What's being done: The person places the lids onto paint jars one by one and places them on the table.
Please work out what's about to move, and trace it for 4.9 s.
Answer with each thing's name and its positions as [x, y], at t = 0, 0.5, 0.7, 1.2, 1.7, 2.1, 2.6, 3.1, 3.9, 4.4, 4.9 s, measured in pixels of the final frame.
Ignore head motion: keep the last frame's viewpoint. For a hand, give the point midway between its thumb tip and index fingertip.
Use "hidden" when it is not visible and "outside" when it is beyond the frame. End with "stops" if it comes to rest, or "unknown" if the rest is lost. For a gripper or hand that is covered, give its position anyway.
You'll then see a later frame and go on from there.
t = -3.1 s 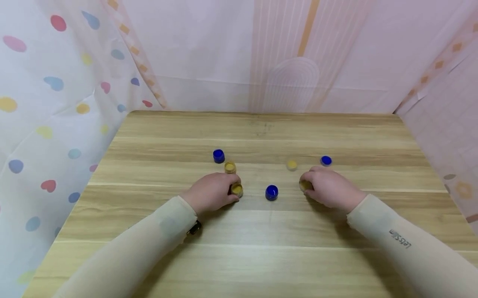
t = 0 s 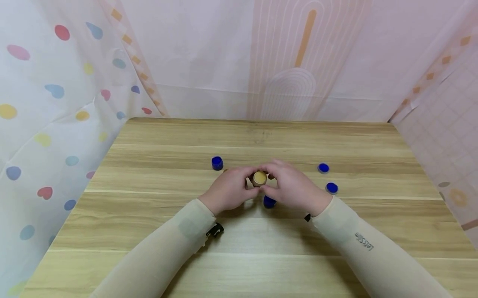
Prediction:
left hand: [249, 182] [251, 182] [250, 182] [251, 180] [251, 179] [251, 178] [253, 175] stops

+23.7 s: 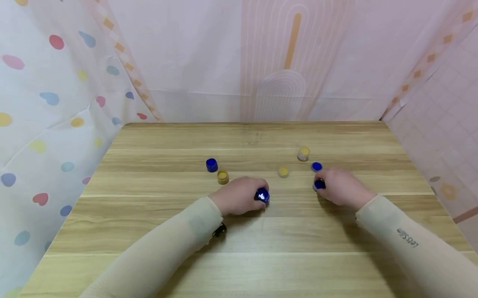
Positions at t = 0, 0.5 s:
blue jar lid: [319, 184] [278, 185]
right hand: [303, 186] [266, 188]

